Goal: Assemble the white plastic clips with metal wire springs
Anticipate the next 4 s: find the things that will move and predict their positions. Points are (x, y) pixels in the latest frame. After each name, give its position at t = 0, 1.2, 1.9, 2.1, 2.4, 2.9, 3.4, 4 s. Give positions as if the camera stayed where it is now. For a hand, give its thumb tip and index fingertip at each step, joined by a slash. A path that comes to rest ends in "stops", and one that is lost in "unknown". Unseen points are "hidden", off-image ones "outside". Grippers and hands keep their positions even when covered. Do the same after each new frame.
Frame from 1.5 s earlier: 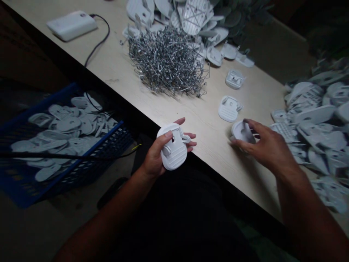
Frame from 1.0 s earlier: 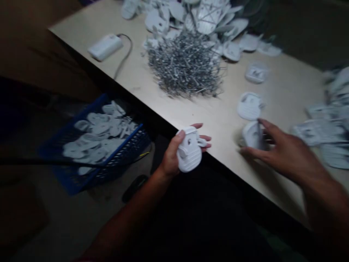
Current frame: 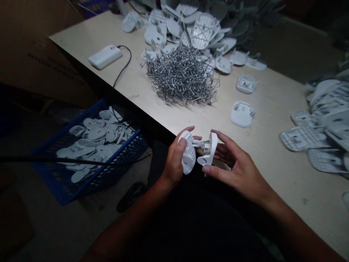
white ribbed plastic clip half: (187, 152) (190, 144) (187, 121) (192, 123) (203, 124) (207, 127) stops
white plastic clip half with round hole: (210, 149) (206, 142) (198, 116) (201, 118) (209, 117) stops
left hand: (183, 137)/(193, 128) (183, 128)/(193, 118) (192, 123)/(187, 107) (197, 128)/(192, 109) (206, 129)/(202, 110) (191, 120)/(191, 118) (188, 123)/(192, 122) (188, 124)/(193, 122)
right hand: (203, 171)/(211, 132) (196, 165)/(209, 122) (233, 124)/(237, 111) (240, 116)/(243, 107) (223, 105)/(222, 99) (218, 89)/(218, 90) (220, 64)/(221, 65) (225, 66)/(229, 62)

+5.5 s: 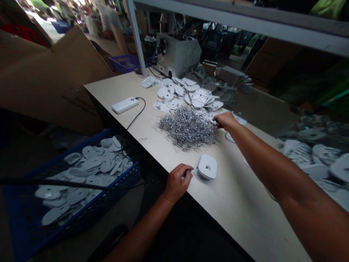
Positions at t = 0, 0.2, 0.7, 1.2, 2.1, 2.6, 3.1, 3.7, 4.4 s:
white ribbed plastic clip half: (205, 175) (205, 175) (205, 175) (207, 166) (211, 168) (211, 168) (211, 168) (211, 168) (212, 177)
white plastic clip half with round hole: (208, 167) (208, 167) (208, 167) (214, 162) (214, 161) (214, 161) (214, 161) (214, 161) (216, 170)
metal wire spring: (214, 122) (215, 120) (234, 154) (233, 173) (218, 184) (214, 182) (214, 181) (213, 178) (217, 186)
left hand: (188, 171)/(194, 171) (189, 171)/(194, 171) (196, 174)/(196, 161) (207, 174)/(203, 157) (214, 186)/(214, 187) (211, 181)/(210, 185) (208, 181)/(207, 179) (210, 180)/(209, 175) (211, 186)/(207, 180)
right hand: (212, 120)/(215, 115) (215, 116)/(218, 112) (236, 145)/(236, 144) (238, 175)/(240, 178) (221, 185)/(223, 184) (220, 183)/(219, 181) (219, 183)/(219, 182) (219, 182)/(219, 182) (222, 188)/(225, 190)

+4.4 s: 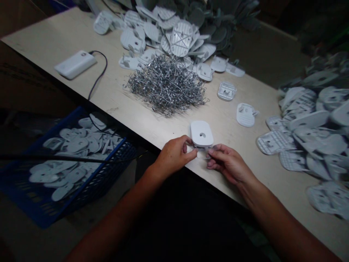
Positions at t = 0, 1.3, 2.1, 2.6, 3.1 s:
white ribbed plastic clip half: (198, 142) (201, 144) (184, 160) (33, 150) hidden
white plastic clip half with round hole: (202, 134) (206, 139) (180, 146) (15, 144) hidden
left hand: (196, 150)/(193, 145) (198, 146)/(202, 139) (172, 156)/(177, 149) (57, 154)/(77, 138) (143, 158)/(154, 152)
right hand: (207, 151)/(212, 153) (213, 145)/(212, 137) (194, 155)/(192, 139) (199, 144)/(201, 136) (202, 144)/(202, 138)

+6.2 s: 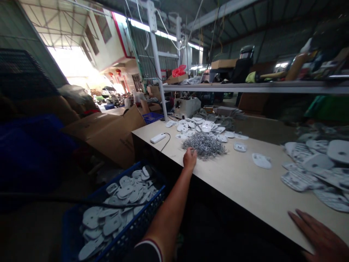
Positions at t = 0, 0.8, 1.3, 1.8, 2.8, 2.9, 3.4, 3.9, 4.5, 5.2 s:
white ribbed plastic clip half: (262, 161) (262, 161) (262, 161) (262, 161) (262, 161) (262, 161) (262, 161) (262, 161) (262, 161) (252, 162)
white plastic clip half with round hole: (240, 147) (240, 147) (240, 147) (240, 147) (240, 147) (240, 147) (240, 147) (240, 145) (247, 164) (249, 162)
left hand: (196, 150)/(195, 149) (203, 154)/(200, 152) (192, 148)/(189, 146) unknown
right hand: (301, 242)/(288, 212) (299, 241)/(286, 216) (301, 243)/(289, 216) (301, 244)/(289, 216) (295, 238)/(288, 211) (283, 221)/(278, 198) (240, 157)/(236, 151) (243, 155)/(240, 148) (253, 162)/(254, 156) (258, 160)/(258, 156)

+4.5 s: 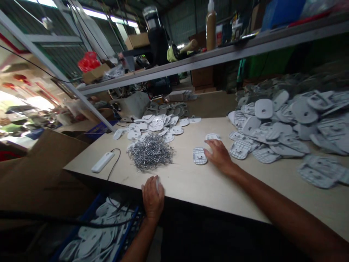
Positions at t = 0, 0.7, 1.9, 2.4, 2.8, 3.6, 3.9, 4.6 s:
white ribbed plastic clip half: (213, 138) (207, 146) (168, 196) (167, 201) (169, 205) (176, 202) (177, 201) (178, 203)
white plastic clip half with round hole: (200, 156) (198, 157) (197, 158) (198, 158) (204, 163) (210, 161) (211, 164) (216, 165)
left hand: (159, 184)/(158, 176) (181, 183)/(177, 172) (156, 183)/(176, 174) (156, 189)/(176, 178) (158, 195)/(175, 181) (166, 189)/(179, 179) (168, 188)/(180, 177) (169, 190)/(180, 179)
right hand: (205, 150)/(205, 142) (211, 143)/(210, 139) (199, 160)/(195, 154) (204, 161)/(200, 163) (203, 157)/(203, 154) (207, 172)/(206, 150) (205, 164)/(207, 151) (216, 151)/(215, 151)

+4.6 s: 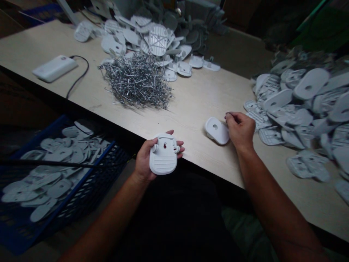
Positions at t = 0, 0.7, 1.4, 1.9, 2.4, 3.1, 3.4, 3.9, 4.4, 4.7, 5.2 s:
white ribbed plastic clip half: (164, 154) (170, 147) (172, 145) (177, 150) (180, 158) (181, 148) (191, 140) (201, 128) stops
white plastic clip half with round hole: (217, 130) (210, 139) (200, 148) (197, 148) (199, 159) (196, 146) (196, 134) (203, 124) stops
left hand: (158, 139)/(173, 131) (167, 134)/(175, 122) (171, 133)/(175, 120) (171, 135)/(182, 120) (180, 144)/(191, 133) (182, 138)/(185, 122) (174, 137)/(170, 124) (159, 160)/(162, 150) (146, 171)/(153, 164) (143, 171)/(148, 161) (151, 169)/(158, 164)
right hand: (229, 114)/(225, 115) (210, 142)/(202, 127) (196, 159)/(197, 133) (183, 171)/(199, 132) (184, 180)/(199, 140) (188, 167)/(192, 128) (207, 138)/(186, 125) (191, 104)/(181, 99) (173, 100)/(172, 102) (174, 96)/(173, 98) (170, 95)/(171, 100)

